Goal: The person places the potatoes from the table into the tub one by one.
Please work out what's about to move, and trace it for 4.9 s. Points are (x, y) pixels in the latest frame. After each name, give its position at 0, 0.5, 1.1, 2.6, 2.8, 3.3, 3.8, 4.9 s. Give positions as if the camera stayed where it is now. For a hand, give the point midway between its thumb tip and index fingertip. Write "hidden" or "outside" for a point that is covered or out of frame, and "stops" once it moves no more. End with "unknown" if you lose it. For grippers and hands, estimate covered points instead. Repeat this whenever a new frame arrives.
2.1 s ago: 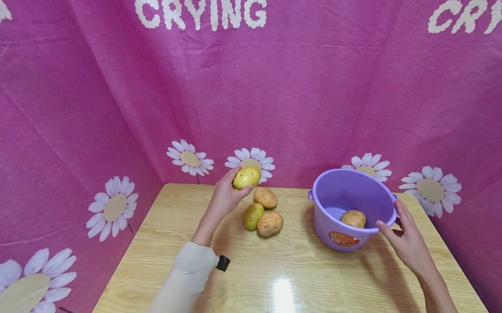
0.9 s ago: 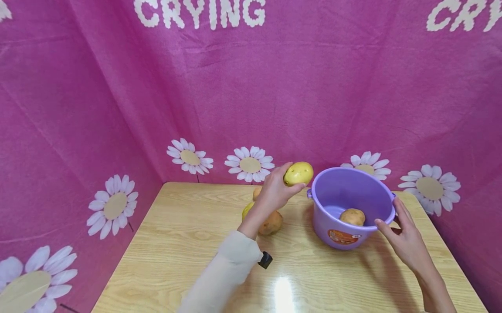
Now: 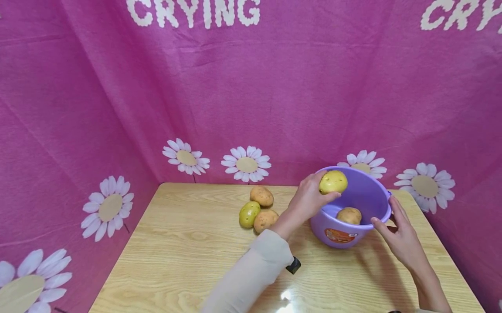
yellow-green potato: (333, 183) (342, 190) (333, 208) stops
left hand: (333, 181) (341, 187) (339, 187) (278, 182) (271, 182) (268, 186) (265, 202) (274, 218)

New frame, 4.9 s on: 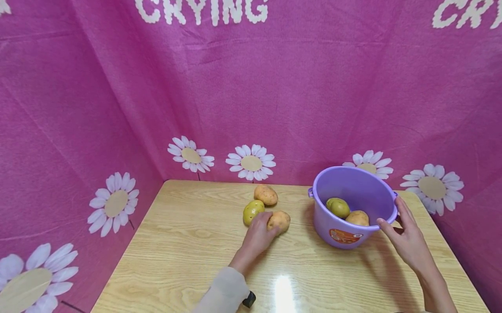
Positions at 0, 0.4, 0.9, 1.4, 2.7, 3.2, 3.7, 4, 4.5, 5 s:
large brown potato: (278, 223) (280, 222) (280, 222) (279, 220) (274, 207) (273, 196) (274, 185) (273, 180) (274, 180) (291, 180)
left hand: (278, 217) (279, 219) (279, 218) (279, 217) (273, 204) (274, 194) (274, 183) (273, 178) (275, 178) (292, 179)

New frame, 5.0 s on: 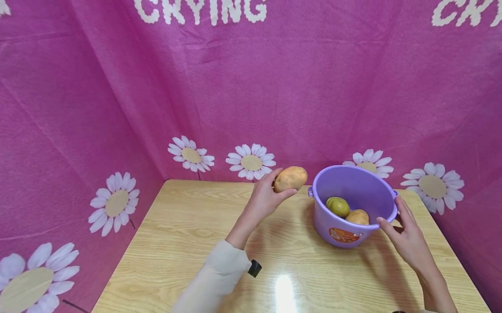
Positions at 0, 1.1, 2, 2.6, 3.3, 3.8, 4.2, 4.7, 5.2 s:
large brown potato: (291, 179) (333, 186) (329, 206) stops
left hand: (291, 178) (331, 183) (322, 184) (300, 183) (267, 178) (254, 179) (253, 182) (252, 190) (254, 197)

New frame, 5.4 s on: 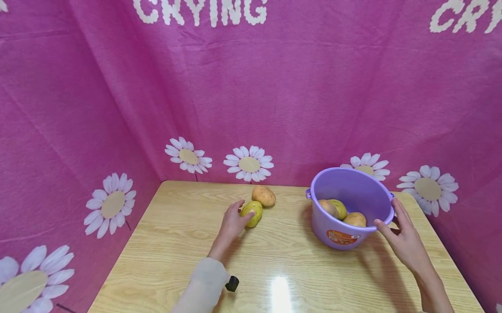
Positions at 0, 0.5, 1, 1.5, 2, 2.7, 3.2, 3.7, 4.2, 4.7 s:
yellow-green potato: (252, 214) (251, 213) (252, 213) (252, 213) (253, 214) (252, 212) (250, 207) (249, 201) (247, 192) (245, 184)
left hand: (253, 203) (253, 208) (254, 209) (254, 210) (254, 210) (253, 208) (251, 203) (250, 197) (248, 188) (247, 180)

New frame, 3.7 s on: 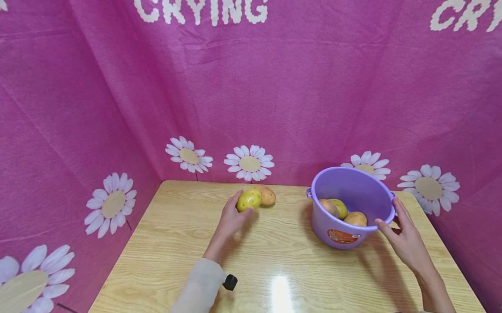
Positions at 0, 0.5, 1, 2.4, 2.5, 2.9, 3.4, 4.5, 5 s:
yellow-green potato: (249, 201) (248, 192) (246, 183) (257, 176) (261, 175) (280, 176) (301, 177) (348, 186) (356, 208)
left hand: (250, 196) (249, 188) (248, 180) (258, 173) (262, 173) (280, 173) (300, 174) (345, 182) (350, 183)

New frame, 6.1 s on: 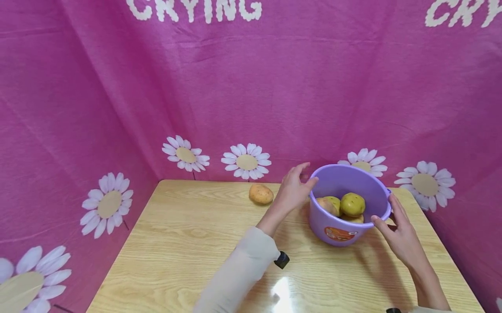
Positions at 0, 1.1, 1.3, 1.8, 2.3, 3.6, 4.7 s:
left hand: (314, 170) (264, 171) (261, 172) (258, 181) (258, 190) (269, 192) (265, 191)

